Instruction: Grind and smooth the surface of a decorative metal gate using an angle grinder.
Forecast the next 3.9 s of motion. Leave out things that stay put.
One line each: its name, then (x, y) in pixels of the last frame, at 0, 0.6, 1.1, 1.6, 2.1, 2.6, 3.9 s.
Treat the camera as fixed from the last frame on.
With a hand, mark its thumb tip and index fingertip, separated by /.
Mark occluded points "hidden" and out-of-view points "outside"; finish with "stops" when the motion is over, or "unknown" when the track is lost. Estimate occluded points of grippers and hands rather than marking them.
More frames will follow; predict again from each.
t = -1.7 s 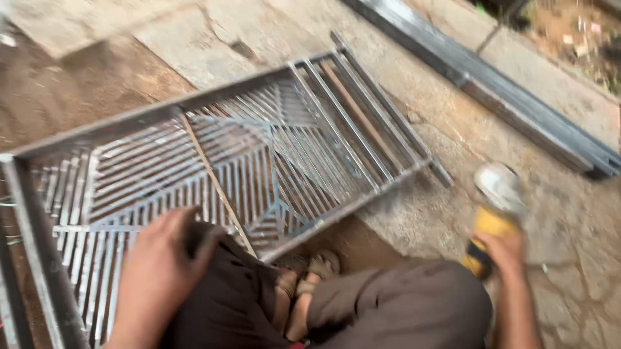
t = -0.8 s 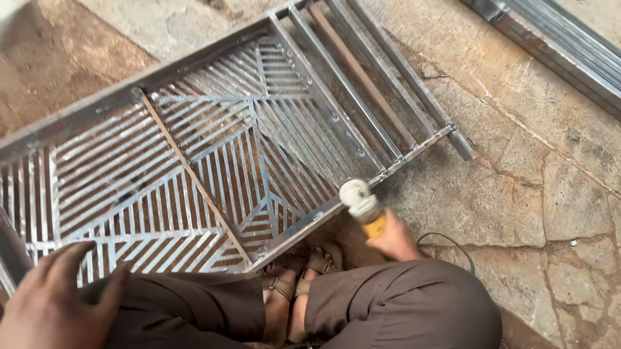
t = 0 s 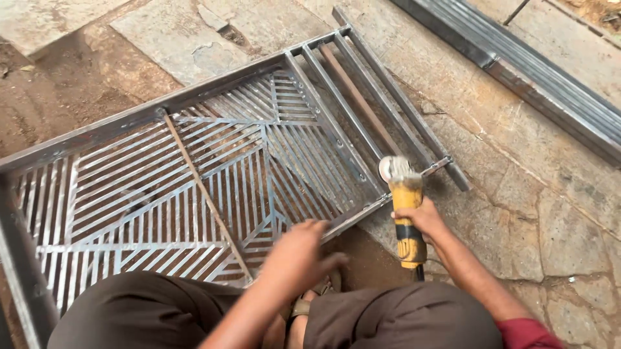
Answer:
yellow angle grinder: (407, 206) (343, 193) (362, 203) (363, 209) (348, 214) (326, 221) (382, 242)
left hand: (346, 263)/(324, 221) (337, 236)/(323, 197) (349, 240)/(344, 200) (345, 243)/(346, 205) (330, 249)/(332, 209) (309, 261)/(308, 221) (426, 290)/(413, 269)
right hand: (396, 214)/(400, 201) (325, 196)/(329, 198) (347, 198)/(351, 204) (349, 203)/(351, 211) (333, 208)/(333, 216) (311, 217)/(316, 226) (383, 261)/(396, 227)

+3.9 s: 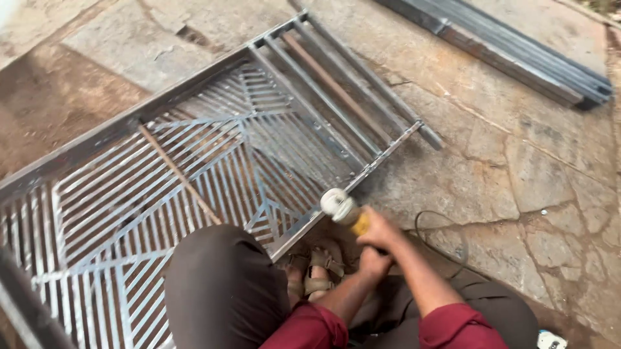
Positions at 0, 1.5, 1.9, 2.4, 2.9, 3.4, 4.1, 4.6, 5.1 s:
yellow angle grinder: (357, 221) (391, 187) (392, 190) (396, 187) (407, 175) (408, 178) (406, 176) (407, 175) (397, 182)
left hand: (403, 258)/(389, 241) (261, 182)/(247, 158) (257, 185)/(243, 162) (246, 191)/(234, 169) (230, 217)/(227, 189) (227, 205)/(222, 183) (229, 208)/(226, 183) (231, 208)/(226, 185) (241, 192)/(233, 168)
right hand: (360, 238)/(368, 205) (387, 204)/(398, 175) (388, 205)/(400, 178) (393, 207)/(404, 175) (400, 191)/(415, 167) (403, 193)/(415, 169) (402, 192)/(413, 168) (401, 191)/(416, 167) (395, 198)/(405, 175)

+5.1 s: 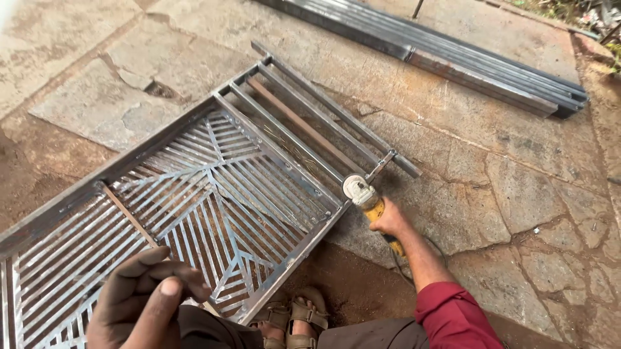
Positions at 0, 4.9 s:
yellow angle grinder: (374, 210) (411, 182)
right hand: (372, 228)/(382, 201) (405, 196)/(412, 176)

